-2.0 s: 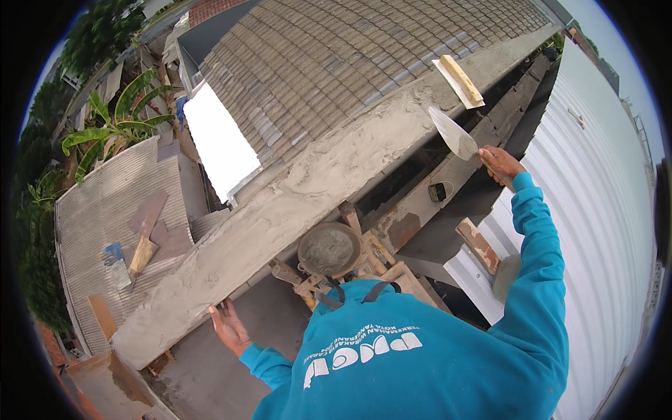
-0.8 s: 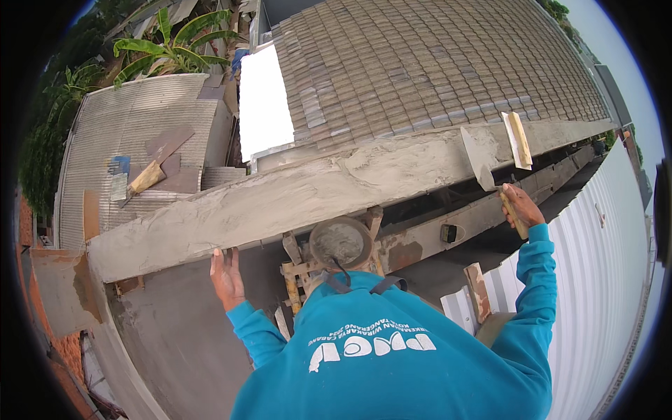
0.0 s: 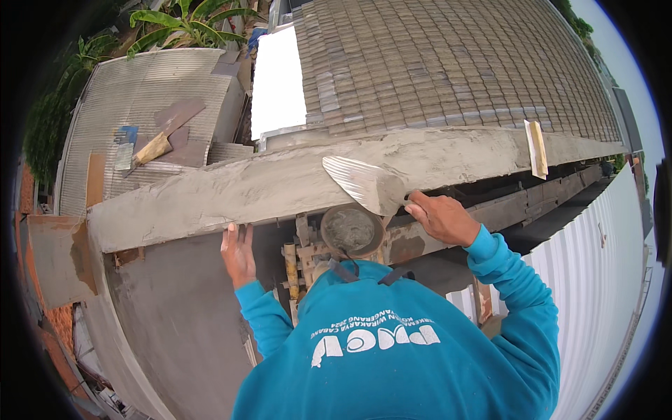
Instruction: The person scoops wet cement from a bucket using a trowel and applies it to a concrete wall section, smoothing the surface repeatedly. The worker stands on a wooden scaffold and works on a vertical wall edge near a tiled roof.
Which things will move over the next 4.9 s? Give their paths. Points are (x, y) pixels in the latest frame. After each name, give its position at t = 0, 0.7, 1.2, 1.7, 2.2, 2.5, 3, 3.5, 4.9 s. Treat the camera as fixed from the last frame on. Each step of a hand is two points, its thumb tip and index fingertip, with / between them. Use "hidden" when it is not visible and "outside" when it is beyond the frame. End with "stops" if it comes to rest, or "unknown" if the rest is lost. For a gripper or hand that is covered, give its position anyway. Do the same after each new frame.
steel trowel with wooden handle: (382, 192) (491, 168) (517, 162) (527, 186) (434, 177) (374, 186) (379, 182) (512, 203) (365, 243)
left hand: (231, 226)/(234, 218) (223, 223)/(229, 214) (218, 224)/(224, 215) (227, 222)/(230, 212) (231, 223)/(233, 213) (233, 222)/(234, 214) (231, 222)/(233, 213) (227, 223)/(229, 214) (225, 226)/(227, 219)
right hand: (409, 210)/(413, 205) (501, 187)/(505, 187) (526, 174)/(521, 180) (537, 193)/(529, 202) (450, 187)/(447, 201) (391, 197)/(395, 210) (395, 207)/(407, 202) (512, 224)/(513, 223) (371, 251)/(374, 242)

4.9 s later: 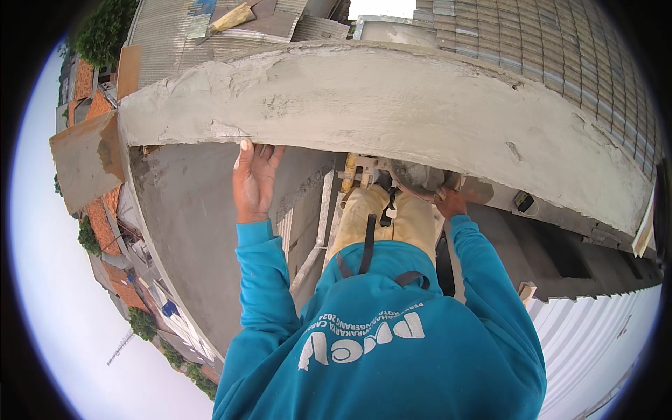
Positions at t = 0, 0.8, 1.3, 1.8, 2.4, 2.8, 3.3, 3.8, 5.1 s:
steel trowel with wooden handle: (433, 184) (445, 182) (462, 203) (512, 184) (533, 155) (367, 150) (475, 162) (530, 183) (584, 230)
left hand: (244, 140)/(258, 124) (255, 134)/(270, 117) (256, 135)/(271, 119) (258, 133)/(269, 117) (262, 128)/(275, 115) (265, 135)/(273, 119) (266, 138)/(274, 119) (246, 130)/(267, 117) (239, 129)/(260, 116)
right hand: (435, 197)/(442, 187) (460, 208)/(463, 199) (478, 235)/(483, 222) (537, 255)/(544, 228) (544, 223)/(545, 208) (398, 179)/(405, 192) (496, 224)/(511, 204) (537, 242)/(542, 224) (583, 266)/(578, 257)

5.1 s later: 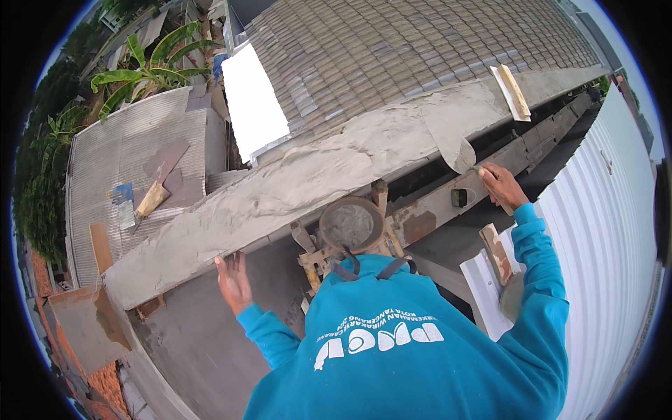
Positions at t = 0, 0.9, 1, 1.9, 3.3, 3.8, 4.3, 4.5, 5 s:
steel trowel with wooden handle: (461, 155) (291, 198) (269, 211) (238, 241) (177, 217) (225, 254) (220, 224) (216, 206) (229, 189)
left hand: (215, 259)/(223, 252) (224, 255)/(235, 247) (224, 253)/(234, 245) (229, 259)/(232, 248) (245, 242)/(243, 238) (256, 250)/(241, 236) (263, 247)/(240, 239) (260, 247)/(234, 243) (262, 236)/(235, 237)
right hand: (481, 170)/(479, 172) (307, 187)/(324, 201) (282, 201)/(302, 213) (251, 253)/(263, 253) (189, 195)/(180, 189) (256, 257)/(245, 243) (249, 239)/(248, 218) (253, 234)/(246, 208) (266, 222)/(259, 199)

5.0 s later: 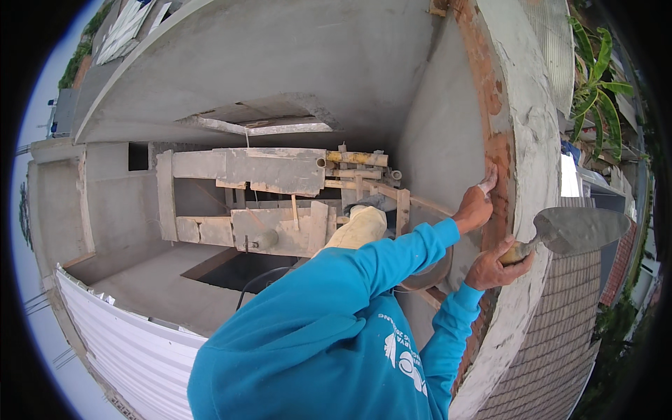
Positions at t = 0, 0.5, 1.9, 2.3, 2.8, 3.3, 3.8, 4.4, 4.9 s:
steel trowel with wooden handle: (559, 231) (549, 225) (522, 168) (518, 65) (543, 90) (546, 165) (527, 36) outside outside
left hand: (483, 197)/(494, 166) (446, 103)/(437, 79) outside unknown
right hand: (511, 237)/(532, 246) (504, 236)/(526, 243) (506, 177)/(500, 190) (506, 62)/(505, 80) (560, 125)/(559, 120) (580, 188)/(573, 168) (562, 45)/(551, 37) (533, 11)/(533, 7) (509, 19)/(516, 24)

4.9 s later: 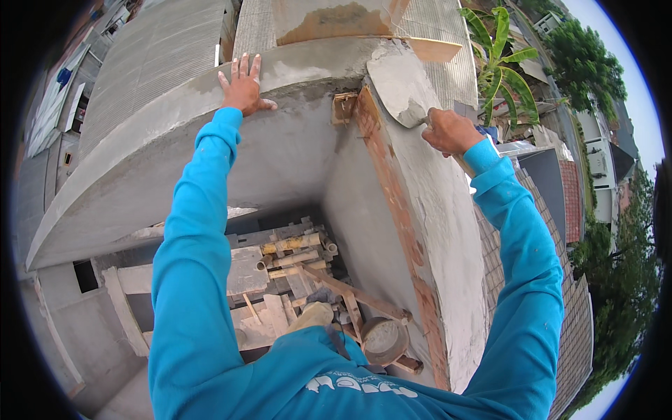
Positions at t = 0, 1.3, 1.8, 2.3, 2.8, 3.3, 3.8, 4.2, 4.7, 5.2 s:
steel trowel with wooden handle: (406, 106) (392, 385) (367, 351) (365, 359) (366, 359) (377, 373) (442, 325) (443, 83) (445, 83) (443, 104)
left hand: (271, 108)/(257, 55) (240, 83)/(235, 42) (237, 77)/(232, 35) (237, 77)/(234, 33) (237, 72)/(235, 30) (238, 78)/(235, 36) (259, 100)/(250, 50) (275, 104)/(263, 52) (273, 107)/(260, 55) unknown
right hand: (430, 134)/(437, 131) (384, 410)/(396, 404) (367, 363)/(369, 362) (360, 358)/(368, 357) (358, 367)/(363, 367) (368, 393)/(374, 392) (450, 365)/(456, 352) (454, 135)/(460, 116) (458, 108)/(452, 104) (454, 112)/(435, 108)

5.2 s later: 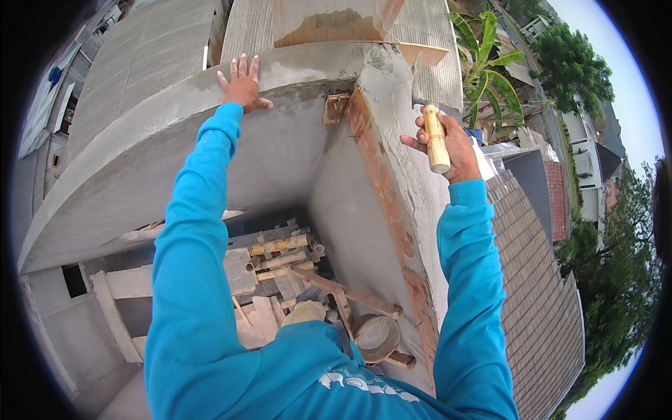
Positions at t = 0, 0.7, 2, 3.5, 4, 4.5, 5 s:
steel trowel with wooden handle: (428, 105) (396, 91) (389, 74) (399, 94) (379, 107) (323, 96) (396, 93)
right hand: (439, 112)/(421, 109) (413, 118)/(417, 113) (405, 96)/(404, 89) (427, 123)/(421, 108) (383, 139)/(398, 124) (334, 122)/(345, 109) (414, 121)/(412, 106)

